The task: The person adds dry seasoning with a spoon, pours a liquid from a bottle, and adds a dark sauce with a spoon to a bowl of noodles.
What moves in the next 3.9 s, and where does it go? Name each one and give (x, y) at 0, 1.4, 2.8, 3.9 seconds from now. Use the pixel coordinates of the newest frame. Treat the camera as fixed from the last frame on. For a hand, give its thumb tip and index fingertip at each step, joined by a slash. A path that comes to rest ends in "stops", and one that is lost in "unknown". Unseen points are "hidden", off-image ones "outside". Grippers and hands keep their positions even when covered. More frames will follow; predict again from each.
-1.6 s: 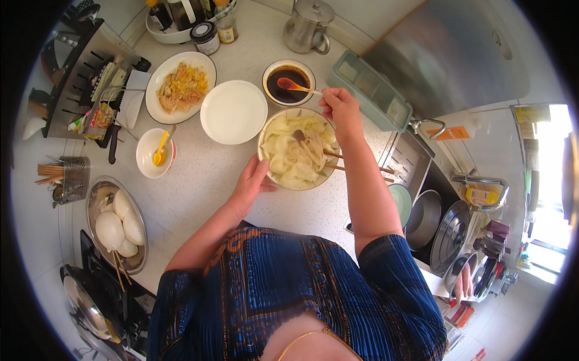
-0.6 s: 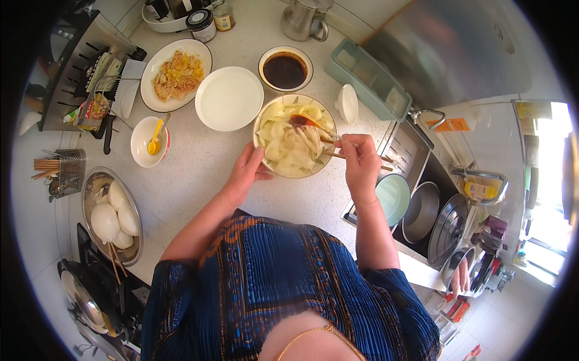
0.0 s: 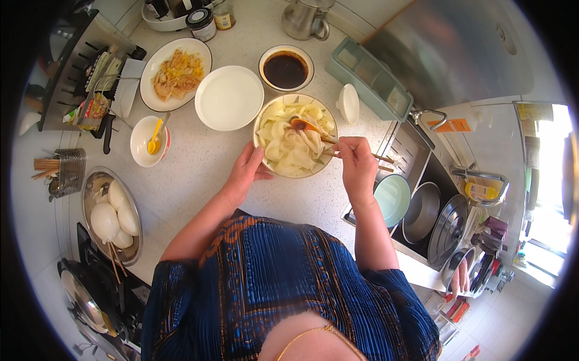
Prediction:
small sauce-stained spoon: (310, 129) (295, 71) (316, 121) (296, 81)
right hand: (344, 144)/(344, 143) (327, 76)/(325, 79) (350, 144)/(352, 142) (319, 81)/(319, 82)

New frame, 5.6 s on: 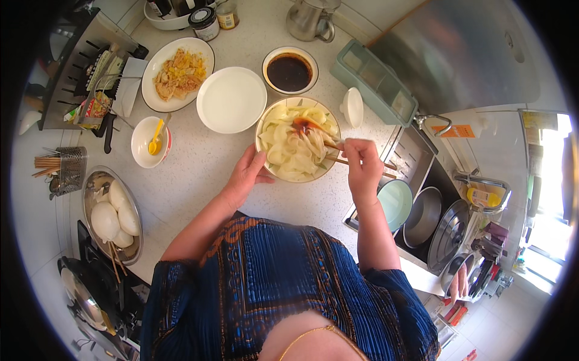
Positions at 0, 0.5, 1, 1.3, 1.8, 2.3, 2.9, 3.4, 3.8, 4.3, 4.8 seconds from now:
small sauce-stained spoon: (315, 127) (305, 72) (321, 67) (321, 67) (321, 67) (321, 67) (321, 67) (321, 67) (315, 72) (317, 76) (314, 77)
white enamel lid: (352, 107) (352, 107) (352, 107) (352, 107) (352, 107) (395, 133) (346, 99) (284, 73) (296, 65) (302, 72) (307, 72)
left hand: (263, 150)/(268, 144) (261, 151)/(267, 146) (249, 161)/(259, 168) (246, 161)/(255, 172) (255, 162)/(265, 170) (248, 148)/(259, 152) (318, 92)/(326, 87) (257, 65)/(263, 65) (284, 57)/(282, 51) (293, 66)/(291, 60) (294, 95)/(309, 56)
right hand: (347, 145)/(349, 144) (317, 76)/(321, 75) (389, 114)/(389, 115) (377, 133)/(373, 131) (358, 122)/(358, 117) (398, 149)/(396, 138) (359, 115)/(359, 93) (321, 95)/(320, 80) (322, 78)/(324, 71) (321, 79)/(321, 76) (322, 84)/(323, 73)

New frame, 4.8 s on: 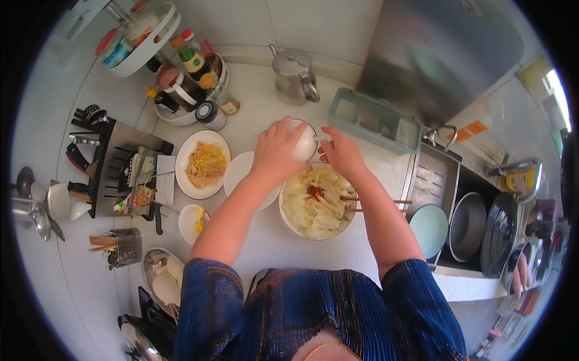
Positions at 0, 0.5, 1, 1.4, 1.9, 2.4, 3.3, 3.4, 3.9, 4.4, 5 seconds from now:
small sauce-stained spoon: (318, 138) (297, 114) (278, 93) hidden hidden hidden hidden hidden hidden hidden hidden
white enamel lid: (304, 143) (287, 125) (263, 96) (259, 75) (258, 66) stops
white enamel sauce bowl: (301, 143) (284, 126) (256, 99) (255, 80) (257, 71) stops
left hand: (303, 163)/(303, 124) (291, 149)/(286, 113) (269, 117)/(261, 89) (268, 93)/(261, 68) (266, 82)/(256, 59) (261, 111)/(251, 84) (298, 200)/(290, 159) (270, 195)/(249, 156) (231, 217)/(222, 197) (308, 258)/(313, 249) (388, 253)/(393, 245)
right hand: (326, 143)/(324, 131) (310, 133)/(307, 114) (306, 128)/(301, 104) (304, 131)/(298, 105) (310, 142)/(304, 119) (371, 176)/(378, 145) (473, 235)/(489, 222) (475, 238)/(490, 225) (459, 235)/(474, 221) (452, 253)/(474, 239) (527, 259)/(530, 258)

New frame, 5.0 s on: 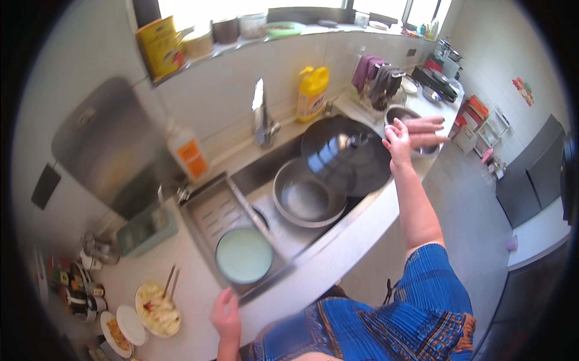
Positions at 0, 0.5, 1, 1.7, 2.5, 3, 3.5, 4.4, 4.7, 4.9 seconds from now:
bowl of wide noodles: (157, 310) (157, 310) (157, 310) (157, 310) (157, 310) (157, 310) (157, 310) (157, 310) (166, 306) (171, 303)
left hand: (232, 297)/(228, 289) (283, 240)/(278, 232) (297, 188)/(296, 182) (364, 80)/(367, 86) (375, 97)/(355, 91) (316, 237)/(288, 216) outside outside/(104, 359) (85, 323)/(83, 324) (79, 311)/(78, 316)
right hand: (387, 124)/(393, 117) (380, 79)/(382, 78) (382, 78)/(378, 80) (378, 82)/(374, 82) (395, 96)/(395, 91) (383, 149)/(373, 135) (249, 334)/(244, 331) (190, 294)/(195, 285) (187, 285)/(197, 291) (188, 285)/(200, 289)

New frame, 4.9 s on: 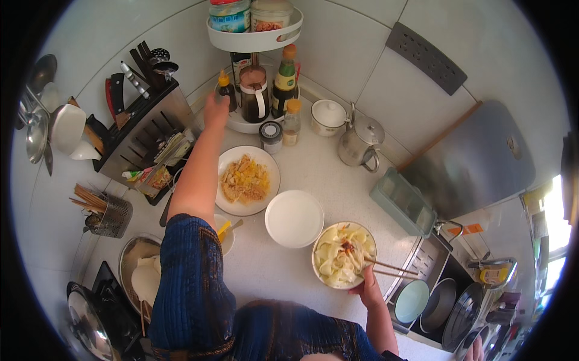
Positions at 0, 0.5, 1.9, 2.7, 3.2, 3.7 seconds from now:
bowl of wide noodles: (345, 255) (355, 265) (357, 257) stops
small dark bottle with yellow cap: (227, 93) (225, 93) (323, 301) (310, 308) (311, 307) (316, 330)
left hand: (227, 98)/(214, 93) (232, 94)/(220, 84) (320, 309)/(323, 286) (307, 310)/(308, 290) (308, 308)/(311, 294) (309, 324)/(318, 317)
right hand: (370, 265)/(354, 266) (376, 275)/(362, 275) (333, 306)/(345, 299) (323, 317)/(337, 311) (328, 310)/(338, 306) (335, 335)/(348, 330)

